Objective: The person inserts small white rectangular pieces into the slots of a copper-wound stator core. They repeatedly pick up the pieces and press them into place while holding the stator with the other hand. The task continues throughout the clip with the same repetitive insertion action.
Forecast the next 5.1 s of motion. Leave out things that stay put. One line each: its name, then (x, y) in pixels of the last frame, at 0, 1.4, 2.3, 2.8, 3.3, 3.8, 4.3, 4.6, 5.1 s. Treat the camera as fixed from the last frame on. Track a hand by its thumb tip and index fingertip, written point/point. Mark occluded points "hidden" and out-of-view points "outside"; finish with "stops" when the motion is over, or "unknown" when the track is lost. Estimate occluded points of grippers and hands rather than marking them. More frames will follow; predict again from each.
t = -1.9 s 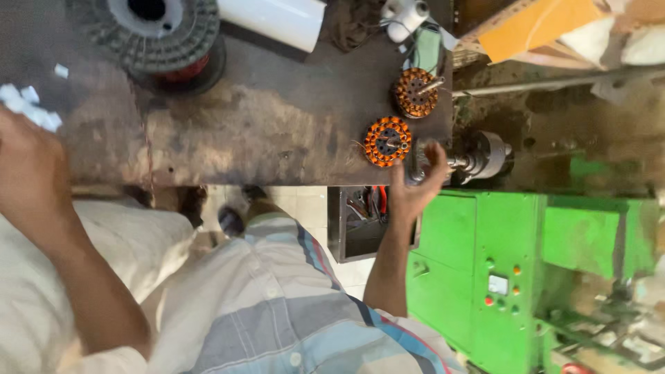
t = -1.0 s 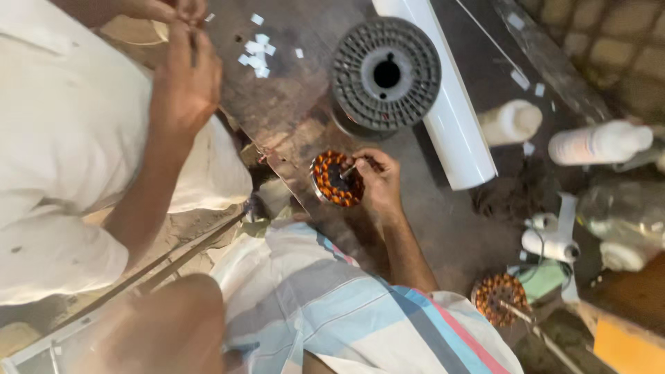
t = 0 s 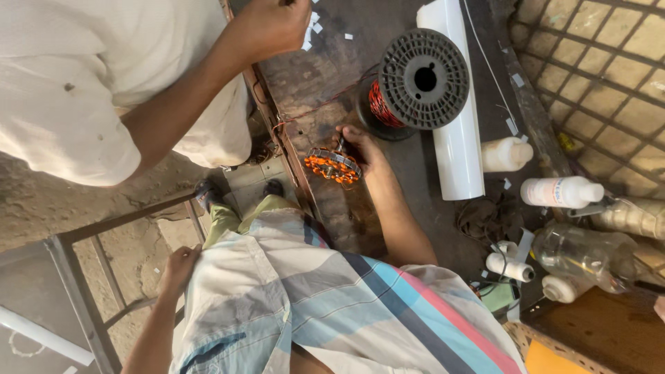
bright orange copper-wound stator: (334, 165) (323, 162) (325, 168) (328, 168) (320, 167) stops
small white rectangular piece: (348, 36) (348, 36) (326, 56) (329, 48) (333, 40) (346, 109) (346, 109) (345, 126) (318, 118)
left hand: outside/(273, 1) (312, 155)/(305, 114) (318, 181)/(299, 137) (318, 181)/(298, 141) (317, 188)/(302, 149) (313, 125)/(320, 115) (255, 106)/(280, 74) (175, 98)/(250, 59) (310, 124)/(314, 119)
right hand: (344, 132)/(339, 131) (342, 52)/(341, 43) (322, 48)/(321, 43) (310, 36)/(314, 32) (332, 38)/(331, 32) (360, 119)/(356, 99) (356, 123)/(354, 106) (353, 130)/(354, 118) (324, 124)/(326, 111)

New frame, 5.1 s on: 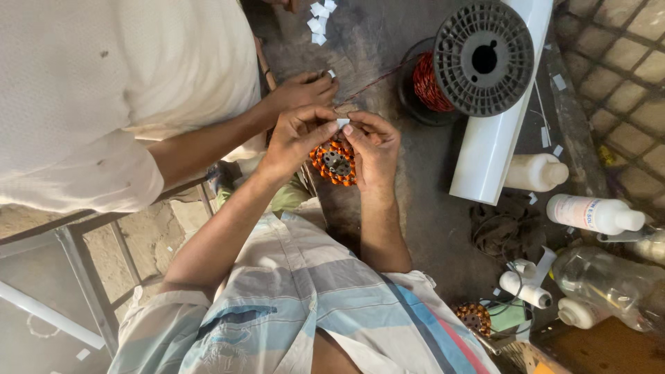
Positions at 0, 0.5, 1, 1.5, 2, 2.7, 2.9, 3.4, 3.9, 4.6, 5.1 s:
small white rectangular piece: (343, 123) (340, 119) (335, 115) (334, 114) (327, 110) (329, 116) (328, 118) (331, 124) (336, 129) (324, 129) (311, 127)
left hand: (333, 127)/(338, 121) (330, 117)/(339, 116) (326, 113)/(332, 116) (328, 117)/(332, 114) (323, 110)/(324, 109) (323, 117)/(326, 112) (322, 119)/(323, 113) (328, 127)/(327, 125) (332, 133)/(330, 129) (316, 128)/(320, 118) (310, 126)/(313, 120)
right hand: (348, 128)/(353, 114) (345, 123)/(349, 114) (338, 120)/(341, 112) (334, 120)/(337, 112) (339, 114)/(332, 108) (339, 115)/(335, 112) (336, 121)/(333, 116) (336, 128)/(336, 121) (341, 134)/(342, 126) (318, 136)/(325, 123) (306, 140)/(321, 124)

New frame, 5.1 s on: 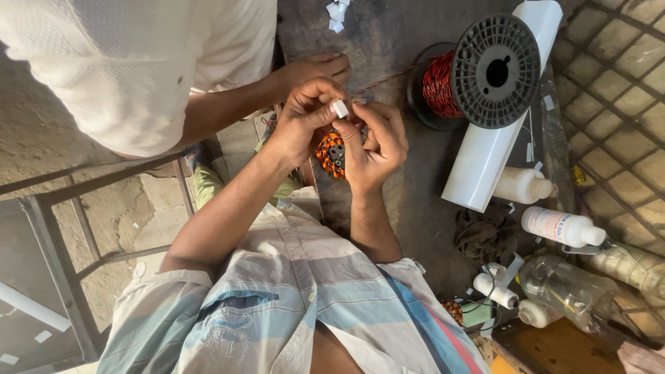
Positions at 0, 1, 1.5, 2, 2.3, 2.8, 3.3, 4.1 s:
bright orange copper-wound stator: (334, 154) (334, 154) (353, 160) (359, 162) (362, 162) (368, 158) (364, 167) (361, 183)
small white rectangular piece: (340, 108) (345, 119) (398, 158) (385, 173) hidden hidden hidden hidden
left hand: (339, 106)/(343, 100) (344, 117)/(347, 112) (356, 161)/(359, 124) (352, 168)/(370, 140) (348, 161)/(374, 140) (361, 161)/(379, 142) (358, 172)/(369, 151) (363, 188)/(369, 170)
right hand: (336, 121)/(355, 106) (342, 126)/(363, 111) (402, 156)/(402, 151) (386, 175)/(389, 172) (378, 192)/(370, 187) (358, 176)/(363, 172) (357, 188)/(360, 188) (382, 172)/(384, 169)

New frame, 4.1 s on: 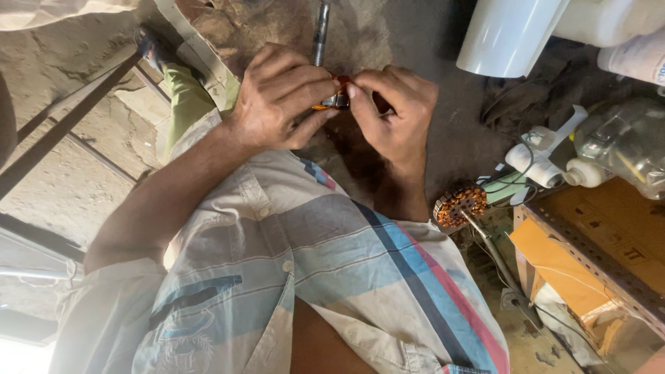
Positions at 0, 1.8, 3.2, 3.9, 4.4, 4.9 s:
bright orange copper-wound stator: (332, 93) hidden (466, 45) stops
darker copper-wound stator: (460, 206) (458, 224) (330, 99) (321, 97) (330, 91) (337, 89)
small white rectangular piece: hidden hidden hidden (387, 118) (378, 101) (368, 97)
right hand: (354, 85)/(356, 80) (482, 243)/(473, 233) (361, 36)/(344, 51) (393, 118)/(388, 107) (379, 101)/(385, 101) (371, 93)/(374, 101)

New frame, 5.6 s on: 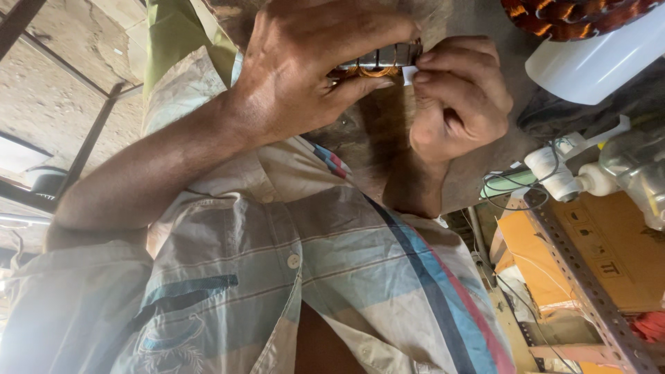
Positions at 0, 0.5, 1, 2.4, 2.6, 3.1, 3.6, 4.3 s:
darker copper-wound stator: (376, 59) (372, 56) (380, 63) (377, 68) (376, 66) (372, 67) (374, 65) (385, 70)
small white rectangular piece: (409, 75) (407, 72) (420, 84) (401, 83) (402, 82) (400, 79) (398, 72) hidden
left hand: (379, 83)/(394, 40) (380, 81)/(393, 37) (369, 79)/(383, 56) (363, 87)/(374, 85) (359, 85)/(370, 84) (363, 85)/(366, 83) (362, 85)/(370, 80) (377, 84)/(374, 69)
right hand: (411, 74)/(421, 81) (411, 72)/(418, 81) (417, 83)/(435, 87) (405, 86)/(410, 94) (404, 85)/(411, 91) (392, 84)/(405, 89) (391, 85)/(403, 81) (388, 111)/(412, 89)

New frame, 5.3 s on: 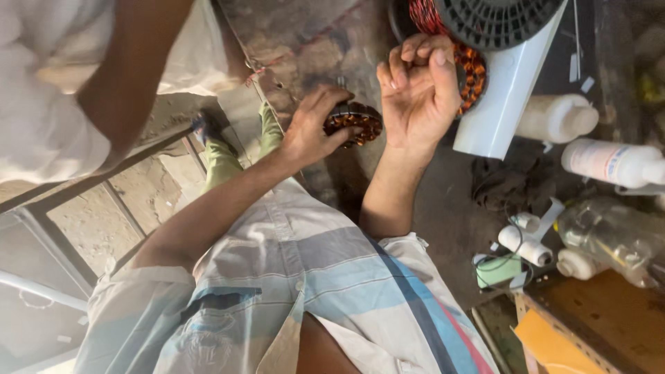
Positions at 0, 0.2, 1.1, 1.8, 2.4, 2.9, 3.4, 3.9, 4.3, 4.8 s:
darker copper-wound stator: (353, 124) (346, 123) (356, 128) (360, 128) (359, 123) (366, 125) (369, 117) (370, 117) (372, 118) hidden
small white rectangular piece: hidden hidden hidden hidden hidden (401, 100) (383, 128) (383, 129) (386, 129) (372, 140)
left hand: (353, 131)/(349, 94) (355, 129)/(352, 93) (360, 130)/(356, 102) (364, 135)/(358, 103) (358, 132)/(355, 102) (369, 140)/(375, 107) (367, 129)/(369, 119) (367, 127)/(373, 123) (361, 132)/(368, 124) (361, 115)/(365, 93)
right hand: (441, 57)/(428, 60) (404, 39)/(393, 37) (403, 25)/(403, 18) outside (330, 73)/(335, 72) (398, 103)/(409, 89) (386, 130)/(390, 127) (384, 130)/(389, 131) (390, 131)/(393, 134) (370, 147)/(378, 142)

